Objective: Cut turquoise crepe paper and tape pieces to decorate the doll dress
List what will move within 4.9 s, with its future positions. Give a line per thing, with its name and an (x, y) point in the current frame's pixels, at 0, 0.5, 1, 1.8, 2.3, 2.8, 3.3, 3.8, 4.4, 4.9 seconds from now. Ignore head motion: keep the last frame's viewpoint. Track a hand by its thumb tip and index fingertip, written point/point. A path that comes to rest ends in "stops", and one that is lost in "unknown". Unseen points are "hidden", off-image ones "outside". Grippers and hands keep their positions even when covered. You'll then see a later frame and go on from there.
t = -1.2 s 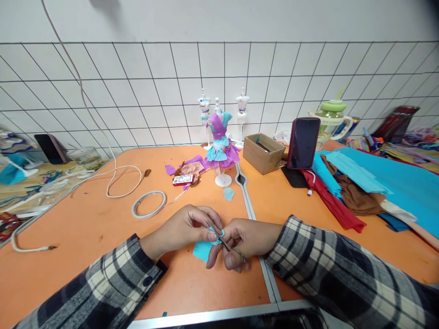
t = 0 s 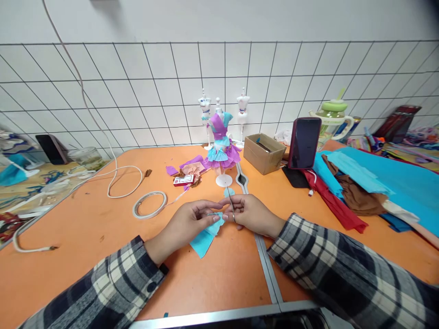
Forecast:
small metal scissors: (233, 207) (242, 192) (232, 208) (246, 191) (244, 192) (240, 196) (230, 215) (239, 201) (241, 202) (231, 230)
turquoise crepe paper strip: (206, 236) (202, 237) (203, 236) (208, 245) (210, 230) (211, 231) (214, 232) (214, 216) (206, 208) (204, 212)
left hand: (221, 218)/(223, 209) (215, 209)/(216, 208) (215, 213)/(218, 210) (220, 223)/(226, 214) (219, 214)/(221, 199) (219, 217)/(215, 209) (223, 218)/(220, 203) (218, 218)/(221, 219) (211, 207)/(207, 209) (213, 203)/(208, 207)
right hand: (221, 217)/(217, 208) (237, 202)/(233, 199) (232, 211)/(228, 210) (235, 193)/(235, 190) (234, 196)/(234, 195) (228, 204)/(226, 200) (218, 222)/(214, 209) (223, 209)/(223, 196) (226, 201)/(224, 205) (218, 241)/(224, 253)

